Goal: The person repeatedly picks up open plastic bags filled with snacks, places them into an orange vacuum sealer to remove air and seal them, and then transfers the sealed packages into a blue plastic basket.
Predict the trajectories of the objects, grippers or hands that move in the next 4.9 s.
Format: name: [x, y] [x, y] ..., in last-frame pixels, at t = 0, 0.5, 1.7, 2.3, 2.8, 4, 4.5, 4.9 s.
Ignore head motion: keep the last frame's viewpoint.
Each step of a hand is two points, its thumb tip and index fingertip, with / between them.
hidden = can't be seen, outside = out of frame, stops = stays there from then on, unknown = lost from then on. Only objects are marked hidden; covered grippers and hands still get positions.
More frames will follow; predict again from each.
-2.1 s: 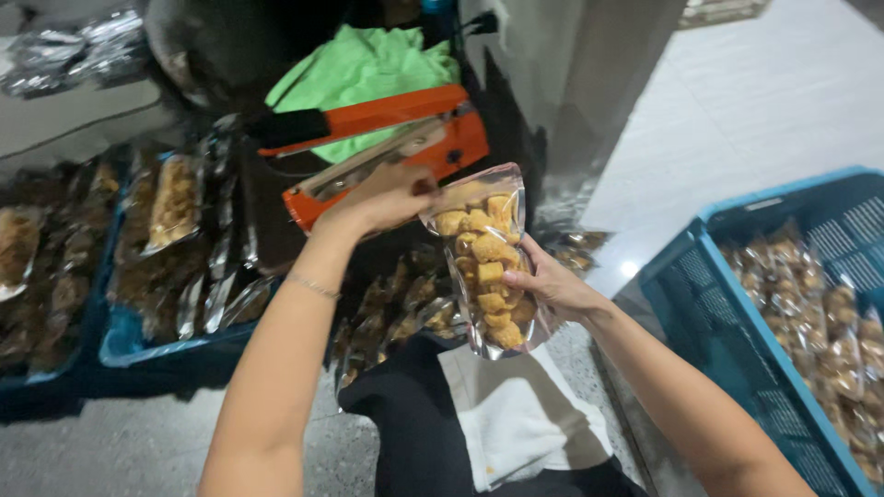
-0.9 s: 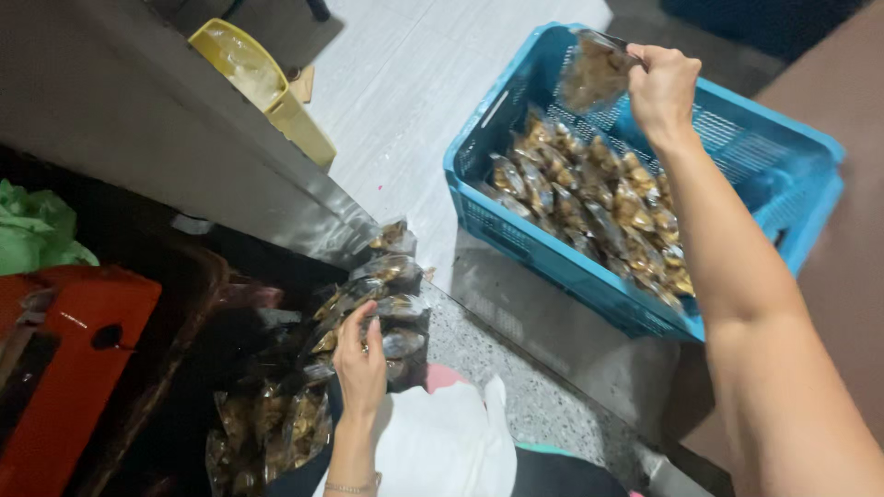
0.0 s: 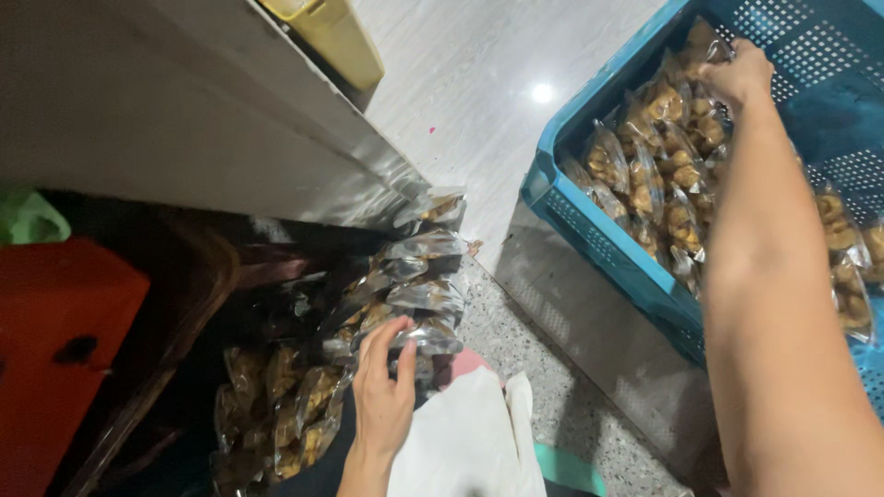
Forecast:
clear pouch of golden snacks: [702, 55] [691, 79] stops
clear pouch of golden snacks: [437, 210] [437, 210] [317, 404] [202, 450] [168, 435] [165, 428] stops
orange sealer lever with black grip: outside outside outside [36, 327] [78, 299] [122, 271] [131, 258] [135, 252]
left hand: [410, 343]/[404, 320] [398, 339]/[390, 314] outside outside outside outside outside outside
right hand: [706, 61]/[737, 29] [462, 227]/[434, 192] outside outside outside outside outside outside

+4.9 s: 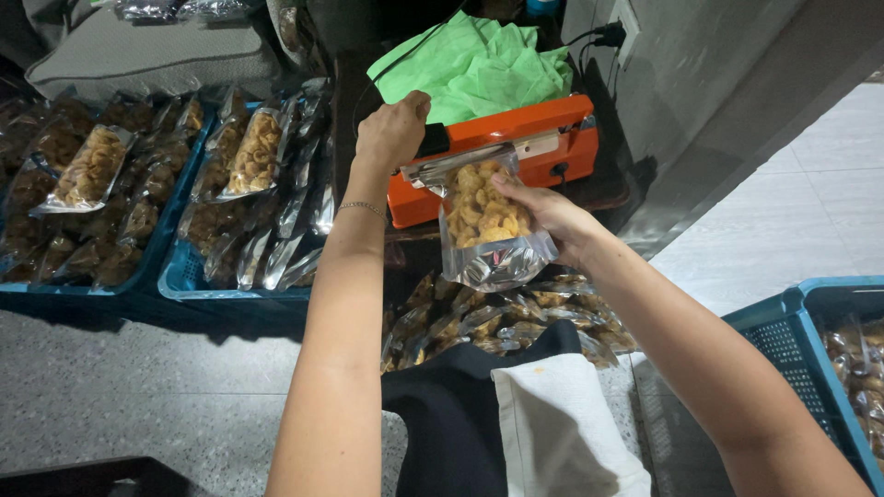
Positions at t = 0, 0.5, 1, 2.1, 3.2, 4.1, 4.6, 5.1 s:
clear pouch of golden snacks: [489, 217] [489, 217] [492, 229] [751, 331] outside hidden hidden hidden
clear pouch of golden snacks: hidden hidden hidden hidden [648, 296] [648, 296] [690, 294] [579, 311]
orange sealer lever with black grip: [482, 130] [482, 129] [480, 122] [446, 97] stops
left hand: [422, 105]/[424, 101] [424, 105]/[424, 99] [433, 88]/[424, 76] [772, 299]/[790, 281] [688, 326]/[684, 314] [652, 310]/[654, 295] [665, 313]/[671, 283] [539, 252]/[554, 236]
right hand: [496, 180]/[484, 200] [498, 180]/[482, 199] [500, 210]/[483, 210] [803, 334]/[788, 299] outside [676, 315]/[691, 283] [723, 289]/[712, 278] [613, 299]/[616, 223]

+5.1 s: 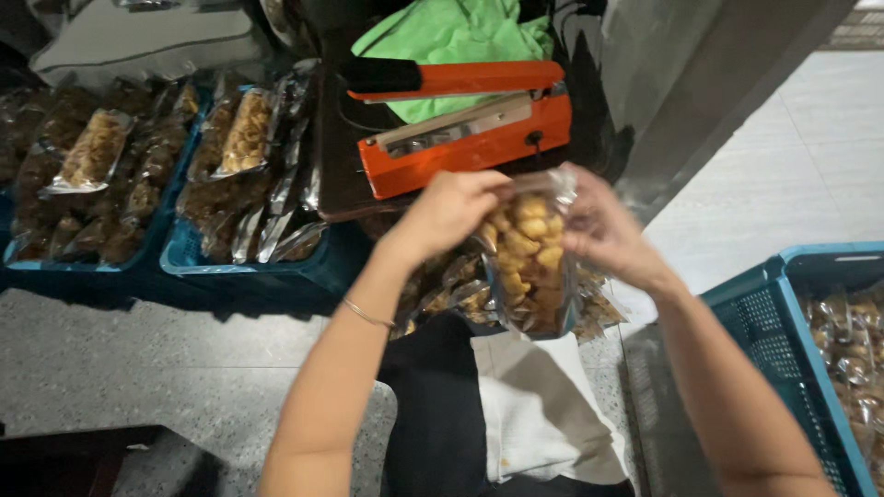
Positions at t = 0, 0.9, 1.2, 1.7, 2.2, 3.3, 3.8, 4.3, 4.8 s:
clear pouch of golden snacks: [532, 255] [440, 189] [444, 183] [449, 181] [449, 178] [451, 182] [450, 182] [451, 196] [546, 246]
orange sealer lever with black grip: [453, 77] [445, 85] [443, 93] [447, 98] [454, 99] [457, 102] [457, 102] [450, 91] [447, 73]
left hand: [493, 201]/[509, 186] [387, 27]/[375, 30] [382, 47]/[378, 51] [382, 59]/[380, 61] [383, 67]/[383, 62] [375, 66]/[383, 62] [376, 64]/[381, 60] [387, 35]/[382, 25] [535, 176]/[531, 168]
right hand: [560, 241]/[566, 170] [450, 155]/[438, 173] [449, 151]/[443, 172] [454, 146]/[445, 167] [454, 144]/[445, 165] [454, 147]/[453, 169] [453, 148]/[449, 168] [459, 175]/[450, 164] [558, 258]/[557, 214]

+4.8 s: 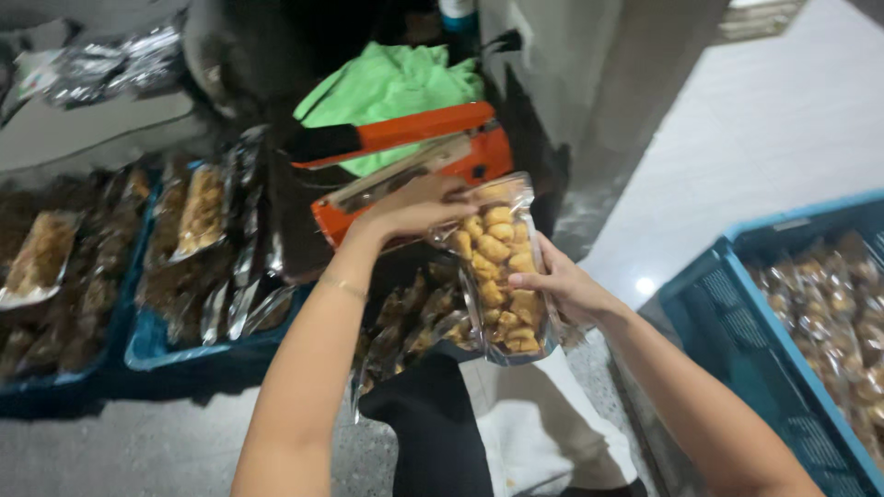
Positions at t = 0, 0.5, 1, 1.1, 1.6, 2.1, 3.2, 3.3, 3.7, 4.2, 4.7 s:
clear pouch of golden snacks: [503, 271] [671, 303] outside outside outside outside hidden hidden hidden hidden hidden
clear pouch of golden snacks: hidden hidden hidden hidden [635, 269] [635, 269] [627, 305] [612, 318] [470, 288] [393, 257] [384, 246]
orange sealer lever with black grip: [395, 131] [395, 131] [395, 131] [395, 131] [395, 131] [395, 131] [395, 131] [395, 131] [395, 131] [379, 145] [383, 155]
left hand: [475, 209]/[471, 202] [654, 279]/[677, 265] [640, 289]/[645, 269] [633, 287]/[636, 268] [631, 278]/[627, 259] [628, 270]/[622, 249] [609, 311]/[618, 281] [584, 294]/[602, 275] [422, 212]/[430, 200] [300, 97]/[292, 101] [307, 130]/[301, 138]
right hand: [515, 279]/[507, 238] [713, 296]/[705, 272] outside outside outside outside [632, 299]/[625, 280] [623, 289]/[617, 273] [481, 305]/[467, 247] [412, 226]/[399, 248] [396, 210]/[384, 225]

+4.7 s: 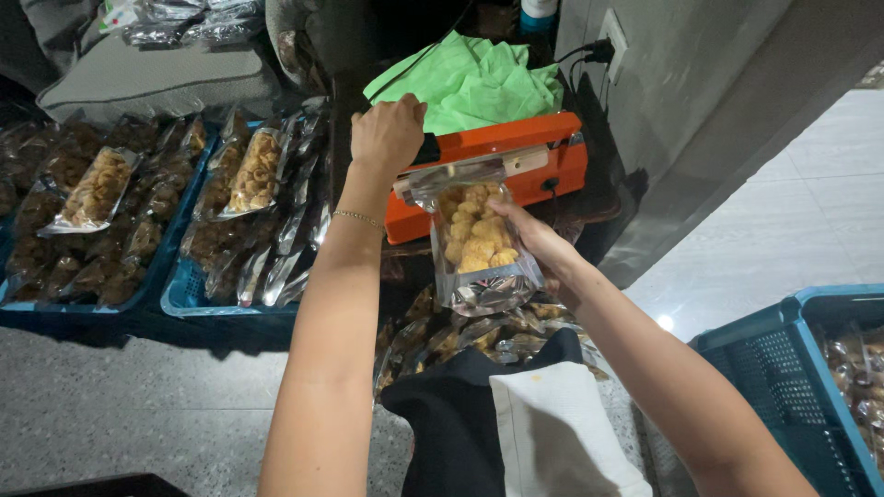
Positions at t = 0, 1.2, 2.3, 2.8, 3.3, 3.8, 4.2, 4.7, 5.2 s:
clear pouch of golden snacks: [479, 237] [482, 235] [481, 234] [484, 247] [536, 311] [725, 361] outside outside outside
orange sealer lever with black grip: [472, 142] [478, 147] [474, 147] [471, 138] [468, 117] stops
left hand: [421, 106]/[410, 112] [425, 120]/[418, 125] [427, 120]/[419, 119] [428, 96]/[421, 88] [535, 235]/[508, 226] [678, 324]/[701, 311] [691, 339]/[698, 316] [658, 325]/[656, 308] [649, 319]/[645, 302]
right hand: [495, 203]/[473, 215] [496, 201]/[476, 218] [495, 202]/[475, 220] [494, 225]/[482, 241] [546, 316]/[529, 271] [717, 336]/[709, 304] outside outside outside

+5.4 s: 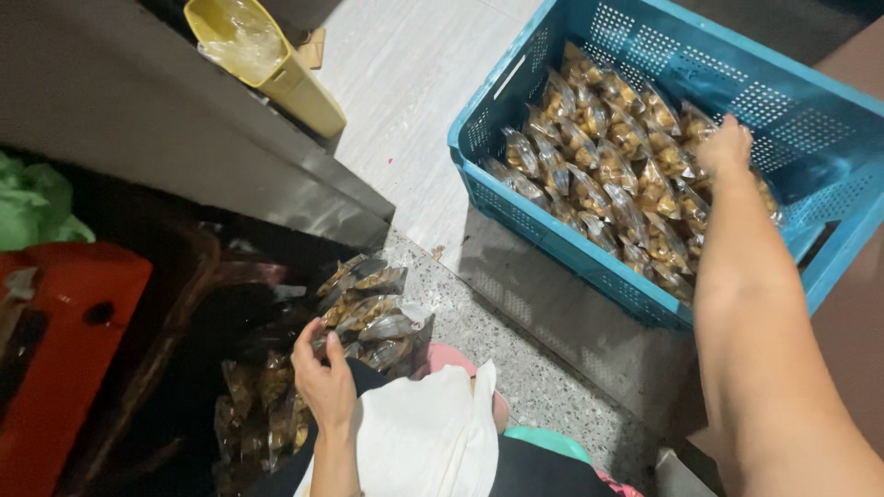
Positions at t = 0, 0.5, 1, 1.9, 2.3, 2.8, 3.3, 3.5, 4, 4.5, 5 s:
clear pouch of golden snacks: [391, 326] [391, 326] [390, 338] outside [105, 479] outside outside stops
orange sealer lever with black grip: outside outside outside outside [12, 325] [26, 331] [39, 330] [46, 324] stops
left hand: [331, 335]/[318, 321] [314, 334]/[316, 327] [332, 368]/[316, 347] outside outside outside outside outside outside outside outside
right hand: [700, 135]/[721, 111] [417, 298]/[398, 259] [401, 321]/[390, 308] outside [39, 494]/[77, 474] outside outside outside outside outside outside

